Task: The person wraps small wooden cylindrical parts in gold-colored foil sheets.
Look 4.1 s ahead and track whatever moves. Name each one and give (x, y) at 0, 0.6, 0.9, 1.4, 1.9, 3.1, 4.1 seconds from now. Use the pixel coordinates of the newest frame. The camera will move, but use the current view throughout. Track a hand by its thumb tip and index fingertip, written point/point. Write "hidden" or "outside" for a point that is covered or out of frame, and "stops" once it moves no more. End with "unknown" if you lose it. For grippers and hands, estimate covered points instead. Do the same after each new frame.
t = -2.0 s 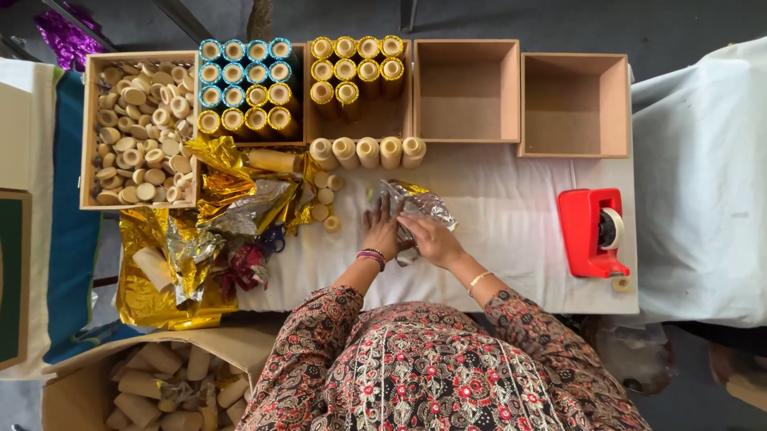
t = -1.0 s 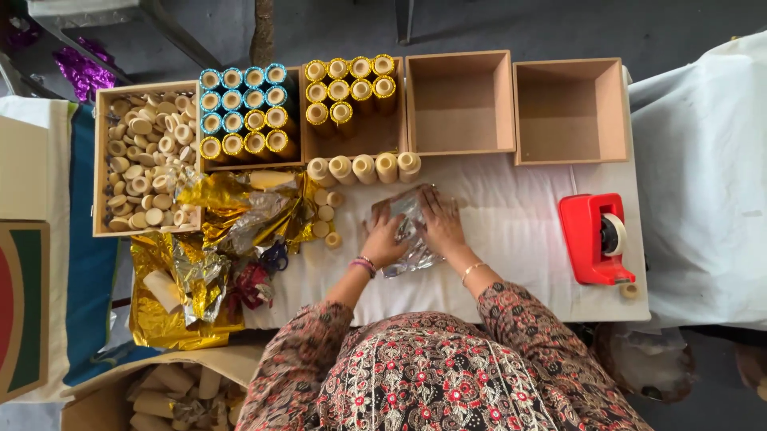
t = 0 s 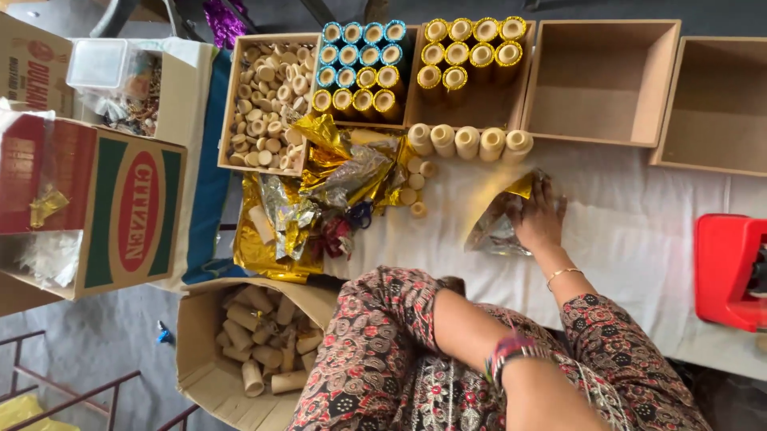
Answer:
round wooden cap: (519, 140) (519, 140) (519, 140) (519, 140) (519, 140) hidden (431, 164)
right hand: (508, 207)/(523, 186) (521, 215)/(540, 183) (501, 222)/(505, 191) (502, 240)/(511, 205) (486, 209)/(493, 179) (499, 223)/(512, 187) (498, 223)/(513, 195)

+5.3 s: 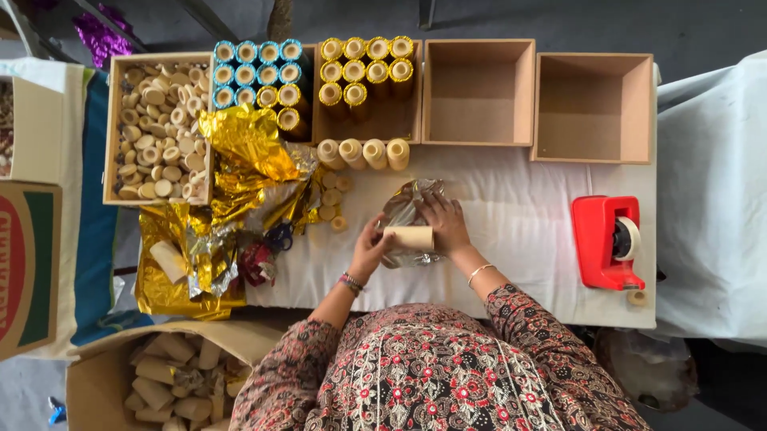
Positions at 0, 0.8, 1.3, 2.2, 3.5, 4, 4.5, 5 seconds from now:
gold and silver foil sheet: (411, 215) (418, 202) (421, 202) (418, 194) (417, 193) (416, 195) stops
wooden cylinder: (409, 237) (410, 226) (404, 231) (409, 222) (407, 218) (402, 217) (399, 214) hidden
left hand: (392, 236)/(384, 215) (397, 252)/(381, 205) (388, 258)/(382, 226) (390, 230)/(389, 216) (391, 226)/(389, 214) (391, 225)/(390, 213) (381, 203)/(382, 199) (391, 223)/(389, 201)
right hand: (421, 227)/(418, 199) (411, 241)/(408, 213) (408, 244)/(402, 219) (410, 245)/(410, 215) (406, 223)/(412, 211) (408, 211)/(409, 202) (408, 217)/(403, 207) (410, 202)/(403, 196)

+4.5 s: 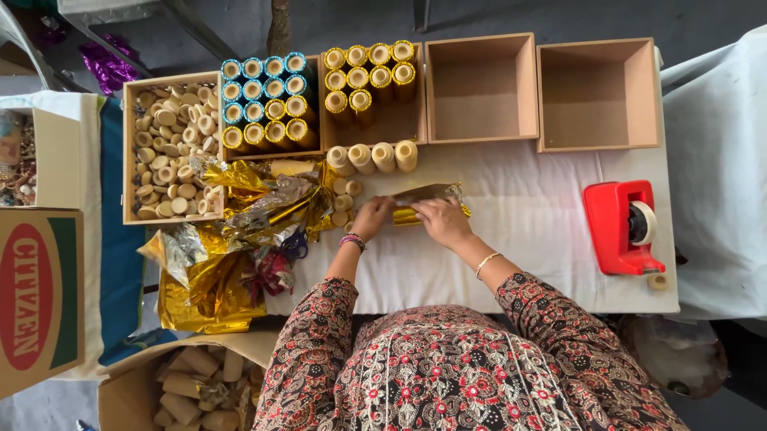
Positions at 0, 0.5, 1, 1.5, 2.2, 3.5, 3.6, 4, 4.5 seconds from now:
gold and silver foil sheet: (422, 201) (421, 197) (426, 189) (424, 188) (425, 184) (433, 180) (437, 182) (441, 199) (431, 217)
wooden cylinder: (410, 214) hidden hidden hidden hidden (430, 190) (435, 191) (441, 201) (431, 218)
left hand: (391, 204)/(392, 201) (403, 223)/(398, 201) (400, 205)/(395, 188) (399, 213)/(395, 191) (401, 207)/(396, 181) (426, 215)/(431, 213) (430, 218)/(433, 215) (432, 231)/(424, 183) (430, 222)/(440, 199)
right hand: (418, 216)/(413, 206) (419, 201)/(413, 196) (416, 205)/(407, 190) (418, 194)/(407, 183) (414, 194)/(406, 178) (442, 214)/(440, 195) (436, 214)/(433, 195) (432, 223)/(442, 195) (437, 228)/(443, 197)

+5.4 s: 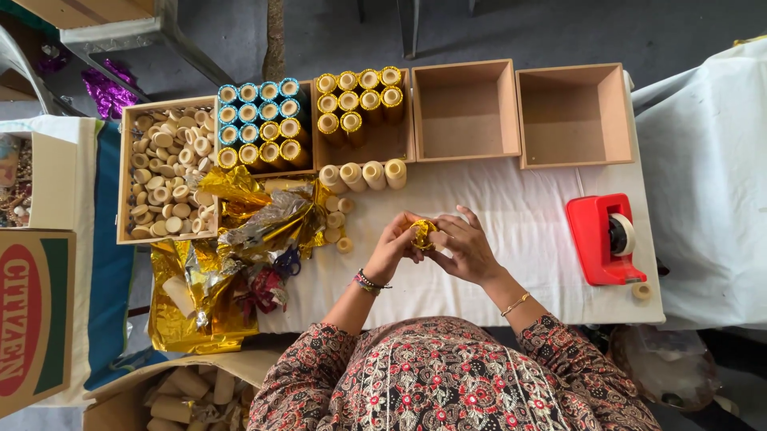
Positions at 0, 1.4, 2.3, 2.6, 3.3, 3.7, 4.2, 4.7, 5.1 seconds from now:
gold and silver foil sheet: (421, 235) (410, 231) (410, 229) (411, 231) (413, 232) (411, 227) (396, 124) (371, 126) (377, 128)
wooden cylinder: (421, 236) (410, 231) (410, 231) (411, 231) (413, 232) (411, 227) (396, 124) (371, 126) (377, 128)
round wooden cap: (345, 205) hidden (408, 226) (409, 228) (412, 228) (409, 225) (394, 120) (370, 123) (376, 125)
left hand: (412, 224)/(423, 225) (363, 216)/(355, 198) (411, 241)/(406, 225) (412, 239)/(409, 225) (410, 242)/(411, 229) (393, 241)/(387, 222) (382, 252)/(378, 230) stops
right hand: (428, 250)/(431, 235) (409, 247)/(413, 217) (409, 244)/(411, 218) (410, 245)/(412, 217) (409, 245)/(412, 218) (405, 241)/(412, 213) (381, 140)/(400, 114) (369, 145)/(380, 116) (378, 145)/(390, 129)

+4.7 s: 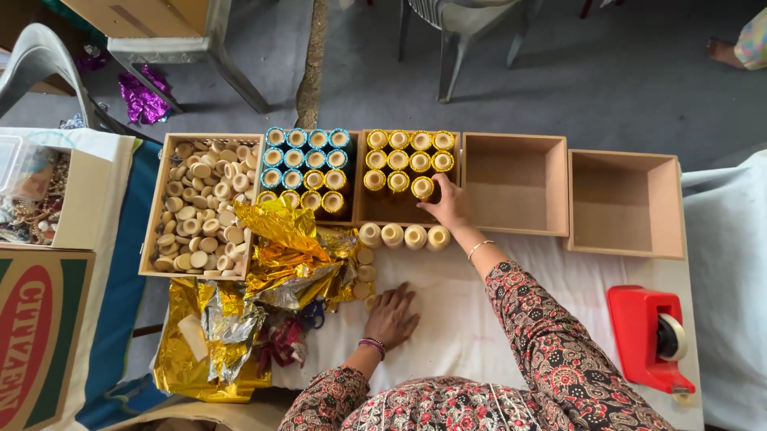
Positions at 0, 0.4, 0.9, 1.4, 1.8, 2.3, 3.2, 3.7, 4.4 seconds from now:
wooden cylinder: (437, 238) (437, 238) (437, 238) (436, 238) (439, 286) (448, 289) (444, 291) (449, 303) (508, 305)
round wooden cap: (437, 235) (437, 235) (437, 235) (436, 233) (455, 284) (488, 259) stops
gold and silver foil sheet: (294, 278) (294, 278) (294, 278) (294, 278) (294, 278) (294, 278) (316, 273) (360, 289) (431, 299)
left hand: (416, 318)/(412, 294) (416, 317)/(412, 293) (417, 315)/(413, 291) (418, 315)/(413, 291) (446, 308)/(428, 273) (441, 304)/(434, 278) (286, 265)/(290, 258) (368, 321)/(374, 313) (447, 318)/(453, 300)
right hand: (416, 204)/(431, 178) (423, 203)/(436, 189) (414, 203)/(433, 197) (436, 252)/(434, 223) (455, 293)/(452, 274) (469, 302)/(470, 273) (460, 322)/(453, 293) (457, 319)/(452, 294) (503, 310)/(505, 303)

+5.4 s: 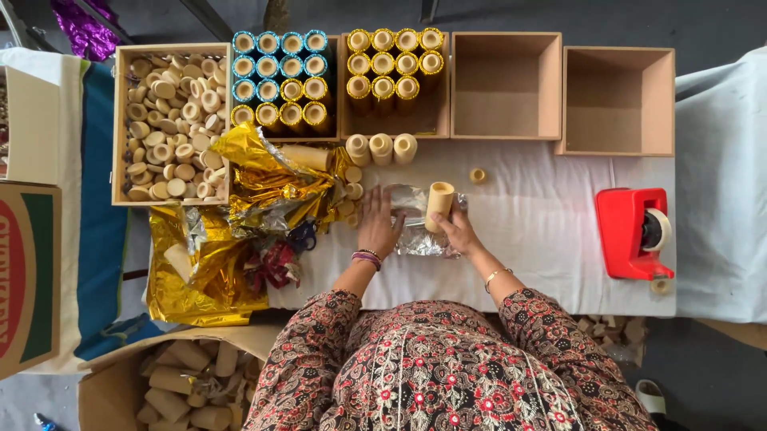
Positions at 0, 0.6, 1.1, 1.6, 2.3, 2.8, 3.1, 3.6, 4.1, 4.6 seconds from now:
wooden cylinder: (439, 207) (443, 207) (426, 235) (431, 230) (431, 225) (441, 207) (436, 213) (441, 213) (433, 215) (426, 218)
gold and silver foil sheet: (419, 223) (422, 222) (422, 211) (422, 214) (428, 209) (437, 233) (438, 215) (450, 198) (456, 197) (441, 190)
left hand: (405, 217)/(383, 188) (398, 218)/(387, 195) (385, 186)/(386, 193) (360, 186)/(366, 189) (401, 220)/(409, 201) (424, 242)/(428, 217) (429, 232)/(421, 200) (412, 242)/(407, 209) (405, 216)/(397, 200) (398, 233)/(389, 218)
right hand: (433, 212)/(438, 193) (439, 213)/(442, 197) (427, 251)/(431, 220) (431, 249)/(437, 220) (437, 245)/(440, 214) (430, 218)/(448, 179) (430, 215)/(443, 185) (443, 228)/(452, 205) (437, 231)/(441, 202) (431, 235)/(433, 207)

